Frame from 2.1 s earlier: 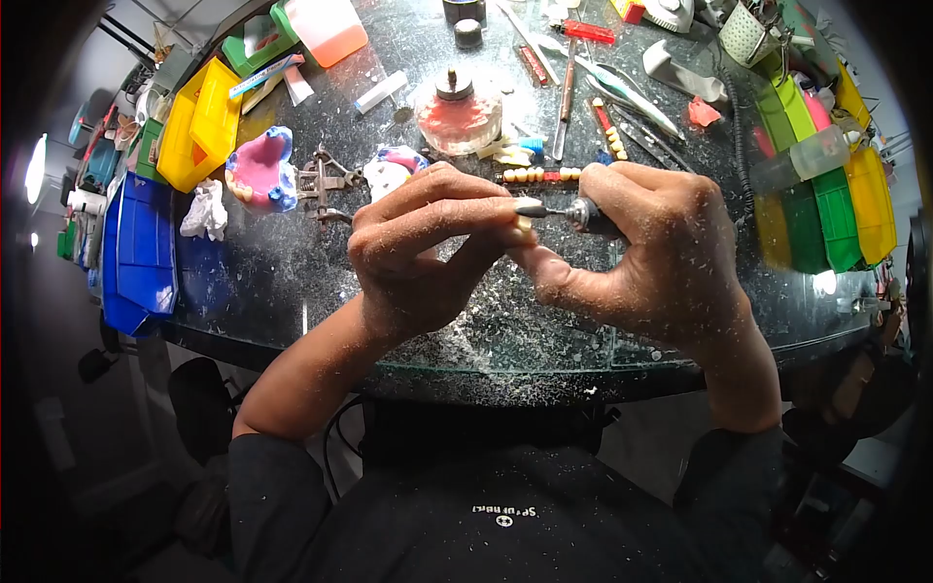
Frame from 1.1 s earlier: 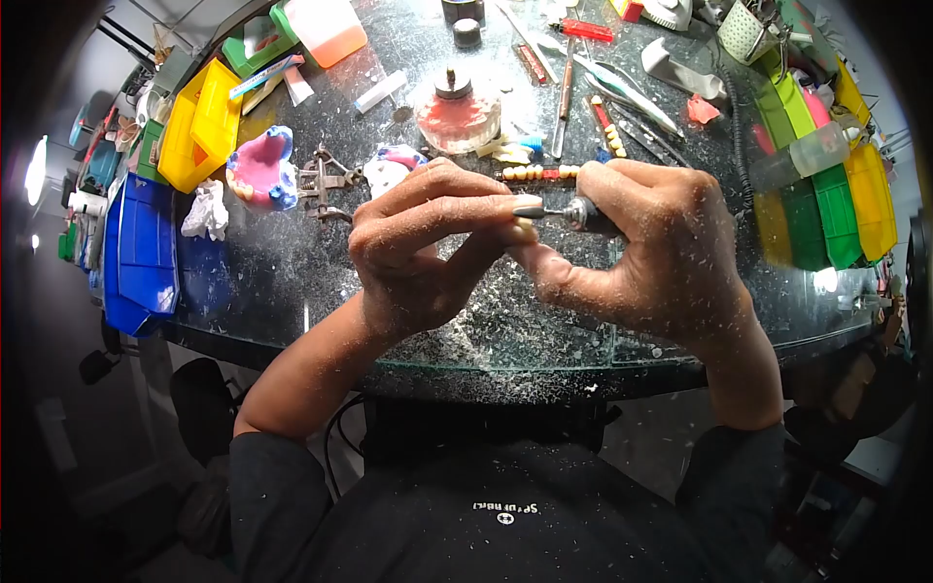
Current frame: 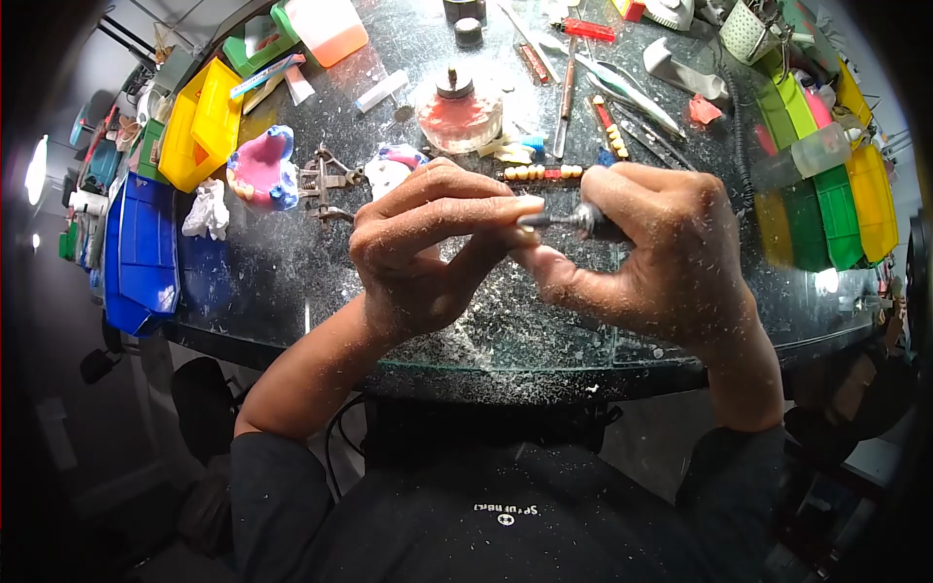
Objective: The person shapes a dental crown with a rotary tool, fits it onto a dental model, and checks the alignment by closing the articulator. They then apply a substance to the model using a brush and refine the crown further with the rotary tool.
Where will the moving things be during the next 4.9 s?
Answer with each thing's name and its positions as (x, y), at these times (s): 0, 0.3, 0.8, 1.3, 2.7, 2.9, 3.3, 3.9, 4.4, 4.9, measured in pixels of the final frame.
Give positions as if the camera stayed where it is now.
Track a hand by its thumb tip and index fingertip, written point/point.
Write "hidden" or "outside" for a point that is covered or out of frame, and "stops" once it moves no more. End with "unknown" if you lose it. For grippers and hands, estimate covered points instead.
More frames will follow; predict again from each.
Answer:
rotary tool handpiece: (593, 222) (596, 213) (590, 218) (588, 230) (687, 55) stops
small ivory dental crown: (526, 226) (523, 224) (521, 222) (524, 233) (517, 206) (519, 230) (346, 298) (287, 190) (264, 223) (268, 217)
pink and blue dental model on articulator: (264, 169) (264, 169) (264, 169) (264, 169) (264, 169) (264, 169) (264, 169) (266, 173) (276, 189) (280, 183)
left hand: (521, 234)/(535, 202) (520, 237)/(529, 205) (518, 237)/(526, 205) (523, 236)/(537, 204) (508, 219)/(513, 200) (506, 253)/(506, 246) (354, 324)/(372, 313) (215, 201)/(286, 132) (241, 218)/(278, 152) (248, 220)/(284, 154)
right hand: (536, 262)/(610, 226) (539, 258)/(608, 219) (536, 255)/(609, 223) (536, 264)/(609, 232) (650, 40)/(651, 19) (645, 35)/(644, 25) (378, 320)/(318, 301) (289, 194)/(293, 170) (269, 238)/(268, 212) (273, 236)/(277, 212)

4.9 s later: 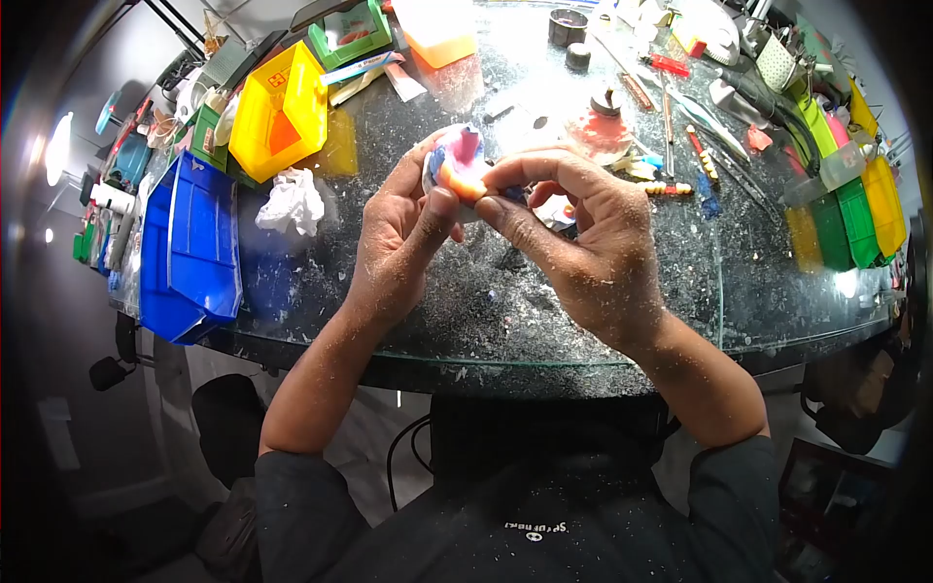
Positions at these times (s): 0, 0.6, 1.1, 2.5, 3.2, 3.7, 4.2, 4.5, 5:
small ivory dental crown: (483, 191) (482, 192) (480, 191) (441, 162) (464, 178) (476, 196) (598, 186) (692, 219) (749, 190)
pink and blue dental model on articulator: (461, 163) (459, 164) (459, 164) (431, 152) (452, 162) stops
left hand: (449, 191)/(452, 136) (449, 195)/(455, 136) (452, 194)/(460, 137) (374, 163)/(434, 151) (399, 171)/(455, 146) (422, 182)/(468, 145) (529, 273)/(485, 201) (684, 244)/(680, 208) (738, 196)/(738, 183)
right hand: (487, 213)/(495, 187) (487, 213)/(495, 190) (487, 215)/(491, 188) (499, 226)/(517, 158) (491, 225)/(505, 157) (485, 223)/(489, 185) (611, 209)/(601, 168) (690, 232)/(703, 200) (756, 202)/(770, 188)

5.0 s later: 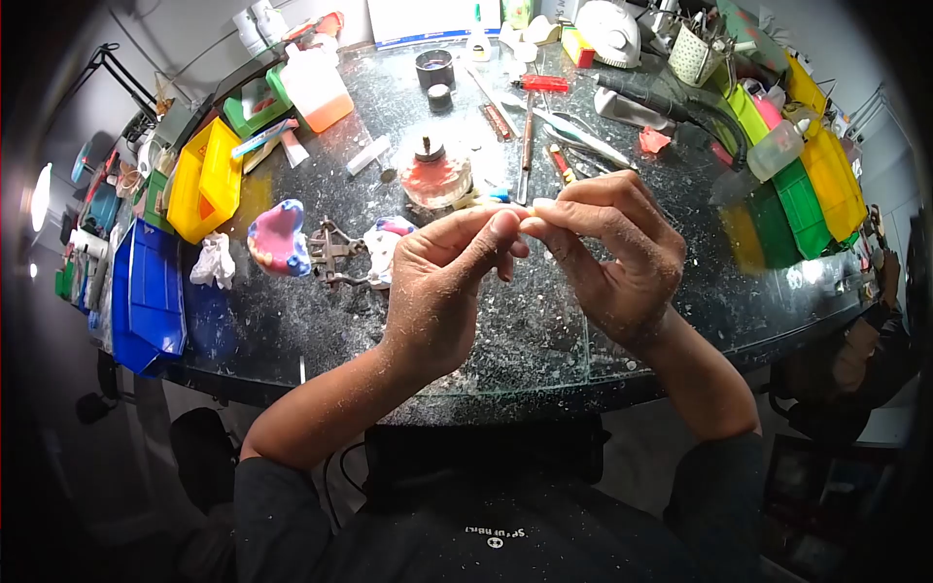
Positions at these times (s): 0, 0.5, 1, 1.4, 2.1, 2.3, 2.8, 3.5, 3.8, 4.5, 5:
rotary tool handpiece: (639, 90) (639, 90) (631, 75) (528, 208) (536, 213) (538, 216) (538, 218) (537, 250) (540, 223) (544, 232) (546, 229)
small ivory dental crown: (525, 214) (482, 201) (466, 194) (472, 203) (484, 211) (485, 211) (484, 212) (490, 210) (494, 219) (496, 230) (498, 228)
left hand: (502, 226)/(523, 208) (469, 211)/(473, 197) (457, 209)/(457, 189) (461, 213)/(458, 193) (471, 230)/(467, 205) (473, 234)/(471, 208) (471, 231)/(470, 210) (488, 232)/(479, 213) (482, 236)/(470, 220) (488, 245)/(482, 227) (491, 247)/(485, 229)
right hand: (540, 226)/(544, 207) (581, 116)/(577, 72) (608, 68)/(608, 51) (481, 240)/(537, 219) (485, 248)/(552, 230) (487, 251)/(556, 233) (487, 252)/(555, 238) (520, 243)/(509, 208) (490, 256)/(545, 226) (502, 262)/(555, 236) (504, 261)/(557, 235)

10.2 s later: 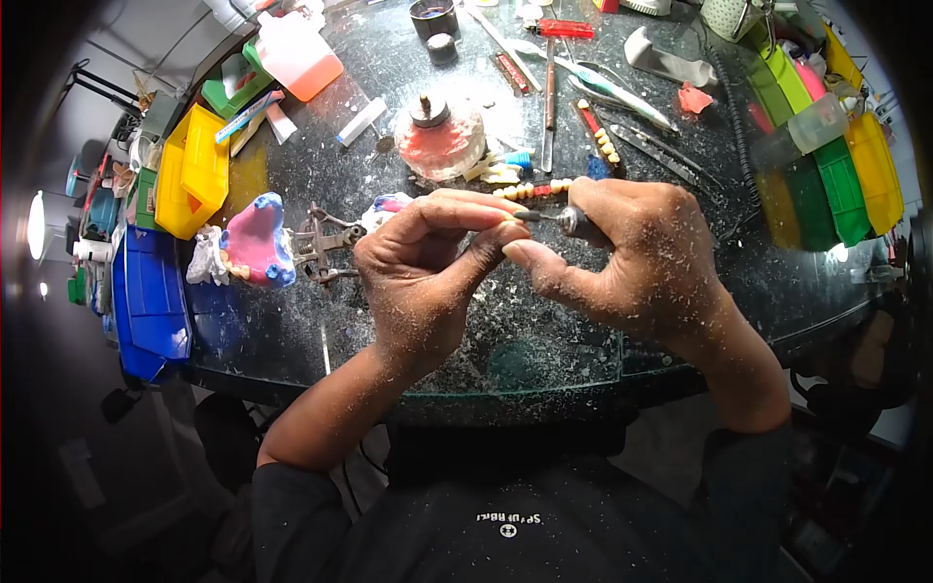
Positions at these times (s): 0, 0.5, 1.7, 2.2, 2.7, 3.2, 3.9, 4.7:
rotary tool handpiece: (580, 223) (595, 252) (583, 215) (585, 217) (704, 21) (668, 43) stops
small ivory dental crown: (519, 219) (529, 212) (514, 212) (521, 218) (519, 202) (503, 192) (304, 286) (260, 291)
left hand: (505, 238)/(496, 215) (514, 228)/(512, 197) (509, 235)/(507, 204) (514, 236)/(513, 206) (513, 219)/(522, 193) (492, 216)/(504, 194) (194, 319)/(190, 269) (242, 299)/(268, 227)
right hand: (523, 255)/(593, 233) (553, 227)/(542, 195) (522, 259)/(577, 211) (523, 258)/(586, 219) (669, 3)/outside (561, 156)/(519, 101) (315, 300)/(300, 258) (264, 310)/(266, 284)

